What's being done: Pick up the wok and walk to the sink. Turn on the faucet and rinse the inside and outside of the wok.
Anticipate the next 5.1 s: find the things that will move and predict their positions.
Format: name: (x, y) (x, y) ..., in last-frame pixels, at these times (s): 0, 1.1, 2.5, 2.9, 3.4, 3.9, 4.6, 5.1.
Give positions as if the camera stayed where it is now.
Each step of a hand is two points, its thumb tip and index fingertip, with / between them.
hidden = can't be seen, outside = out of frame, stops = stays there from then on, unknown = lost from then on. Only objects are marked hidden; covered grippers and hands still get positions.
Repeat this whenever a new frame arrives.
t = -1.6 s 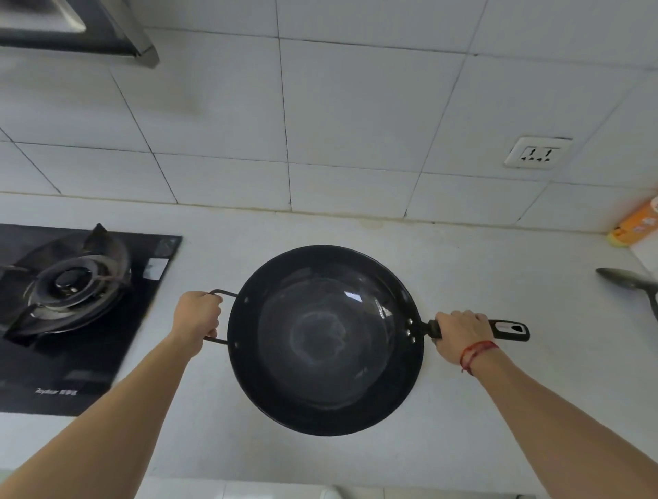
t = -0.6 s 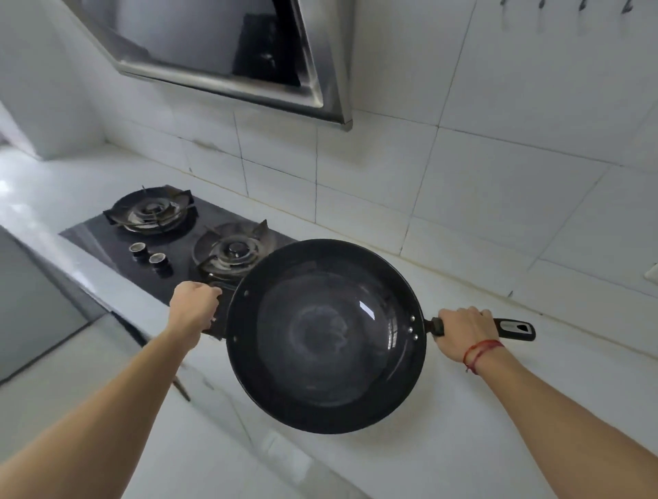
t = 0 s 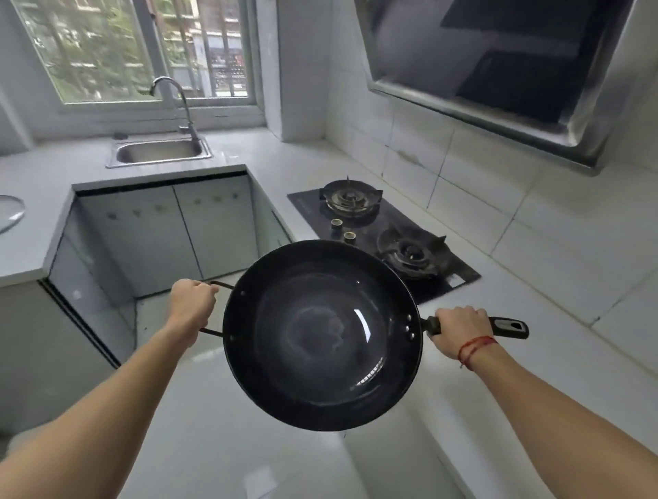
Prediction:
black wok with long handle: (323, 335) (229, 314) (166, 195) (167, 167) (155, 152) (147, 137) (152, 136) (154, 143)
left hand: (214, 291)/(216, 296) (80, 327)/(84, 332) (82, 190)/(83, 188) (92, 161)/(96, 161) (88, 144)/(89, 144) (88, 130)/(93, 131) (96, 130)/(102, 131) (101, 138)/(107, 139)
right hand: (430, 322)/(440, 326) (321, 269)/(325, 269) (230, 179)/(235, 179) (222, 154)/(225, 154) (206, 142)/(209, 141) (193, 125)/(199, 128) (196, 127)/(199, 129) (197, 135)/(200, 137)

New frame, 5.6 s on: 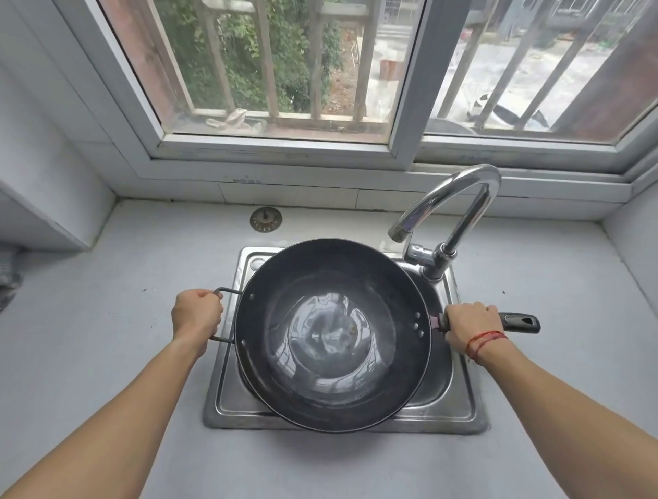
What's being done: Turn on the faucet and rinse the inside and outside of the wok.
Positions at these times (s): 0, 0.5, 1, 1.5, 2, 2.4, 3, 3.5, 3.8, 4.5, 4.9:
right hand: (450, 322)/(448, 320) (450, 322)/(448, 318) (418, 261)/(414, 255) (410, 240)/(412, 236) (407, 248)/(409, 247) (405, 247)/(407, 245) stops

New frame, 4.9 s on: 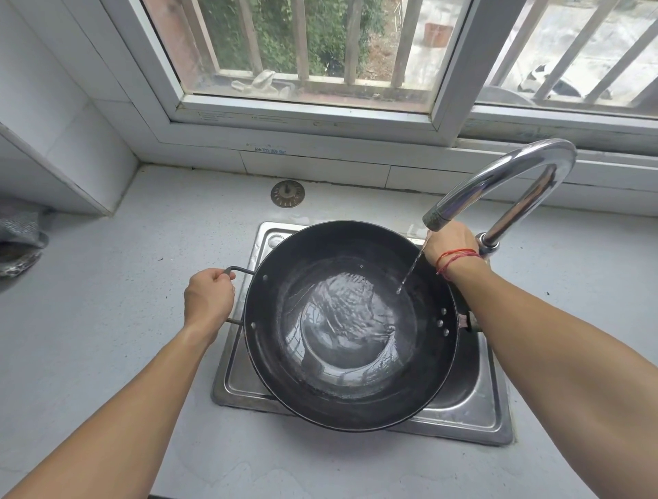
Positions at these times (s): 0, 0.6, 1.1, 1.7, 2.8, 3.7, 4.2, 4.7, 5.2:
black wok with long handle: (351, 325) (350, 325) (348, 326) (342, 322) (346, 325) (333, 303) (318, 282) (301, 270) (286, 269)
left hand: (221, 277)/(233, 275) (220, 277)/(232, 275) (220, 277)/(231, 275) (220, 276)/(231, 273) (225, 280)/(239, 281) (194, 256)/(210, 261) (171, 228)/(190, 237) (147, 209)/(169, 221) (125, 212)/(145, 225)
right hand: (435, 232)/(439, 237) (437, 237)/(438, 240) (432, 232)/(439, 228) (449, 270)/(450, 261) (483, 317)/(482, 317) (470, 303)/(477, 298) (453, 289)/(460, 286) (437, 281)/(442, 276) (419, 277)/(424, 271)

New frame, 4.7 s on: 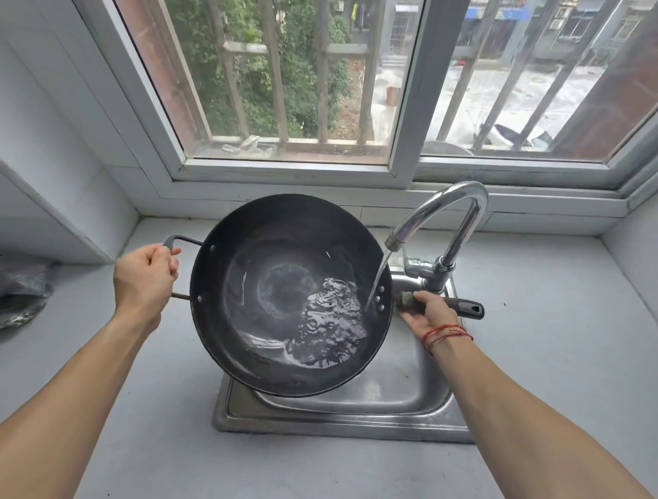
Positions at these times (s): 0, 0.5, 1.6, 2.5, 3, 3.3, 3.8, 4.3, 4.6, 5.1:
black wok with long handle: (292, 295) (279, 296) (319, 347) (365, 365) (394, 356) (402, 341) (401, 319) (394, 297) (381, 286) (350, 275)
left hand: (162, 251)/(181, 260) (144, 254)/(161, 264) (193, 301)/(204, 305) (234, 337)/(242, 337) (263, 342)/(272, 342) (272, 335)/(281, 332) (275, 318)/(284, 314) (275, 295)/(279, 294) (265, 285)/(264, 287) (230, 265)/(229, 270)
right hand: (408, 298)/(412, 293) (393, 297)/(397, 291) (439, 337)/(443, 334) (503, 324)/(512, 322) (547, 292)/(565, 287) (553, 270)/(576, 264) (549, 253)/(567, 257) (535, 270)/(537, 274) (518, 282)/(520, 279) (477, 290)/(484, 285)

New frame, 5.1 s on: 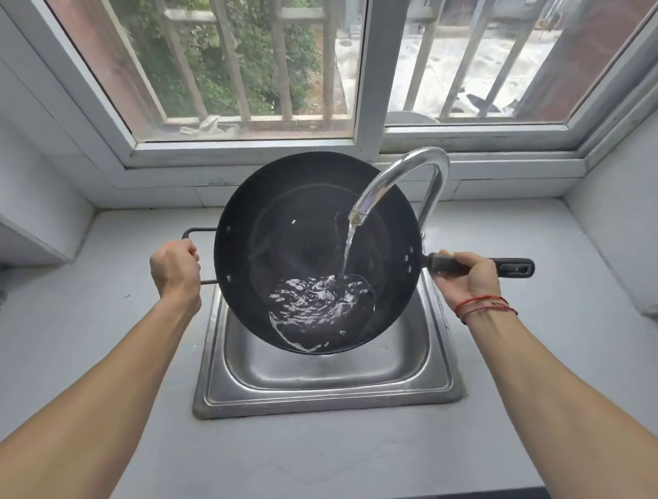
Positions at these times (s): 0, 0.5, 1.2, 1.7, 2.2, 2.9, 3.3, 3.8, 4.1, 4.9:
black wok with long handle: (319, 253) (275, 249) (241, 271) (235, 293) (256, 315) (309, 341) (338, 342) (371, 331) (378, 326) (363, 292)
left hand: (193, 253)/(191, 257) (140, 244)/(137, 252) (99, 219)/(91, 227) (93, 232)/(94, 235) (121, 256)/(126, 261) (179, 306)/(187, 306) (210, 321)/(220, 320) (244, 322)/(256, 321) (253, 318)/(266, 319) (246, 299)/(249, 294)
right hand: (446, 257)/(452, 252) (401, 261)/(403, 250) (368, 276)/(370, 271) (365, 289)/(367, 280) (382, 304)/(384, 296) (437, 310)/(441, 304) (472, 299)/(488, 293) (519, 270)/(549, 260) (528, 254)/(561, 245) (501, 231)/(520, 225)

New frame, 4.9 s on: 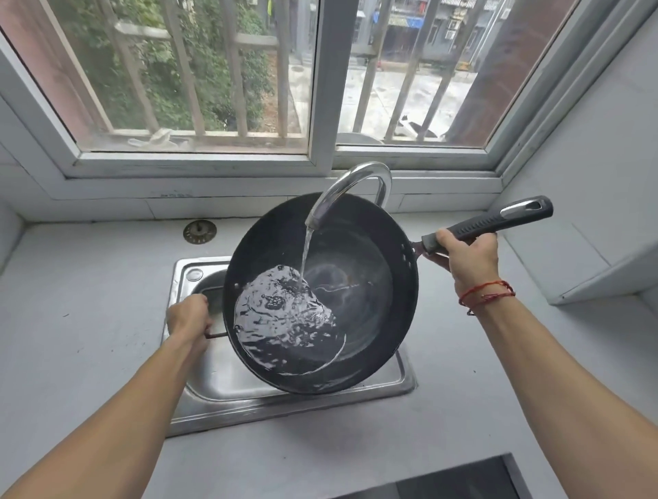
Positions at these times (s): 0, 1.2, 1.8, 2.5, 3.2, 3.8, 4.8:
black wok with long handle: (321, 293) (243, 276) (211, 296) (225, 326) (270, 342) (298, 334) (289, 334)
left hand: (204, 309)/(207, 303) (103, 265)/(106, 268) (59, 257)/(67, 257) (74, 283)/(87, 285) (128, 330)/(144, 329) (161, 336)/(179, 334) (150, 336)/(163, 329)
right hand: (435, 233)/(450, 228) (358, 278)/(358, 273) (332, 291)/(335, 288) (340, 306)/(343, 303) (382, 294)/(390, 296) (412, 278)/(423, 277) (405, 290)/(403, 287)

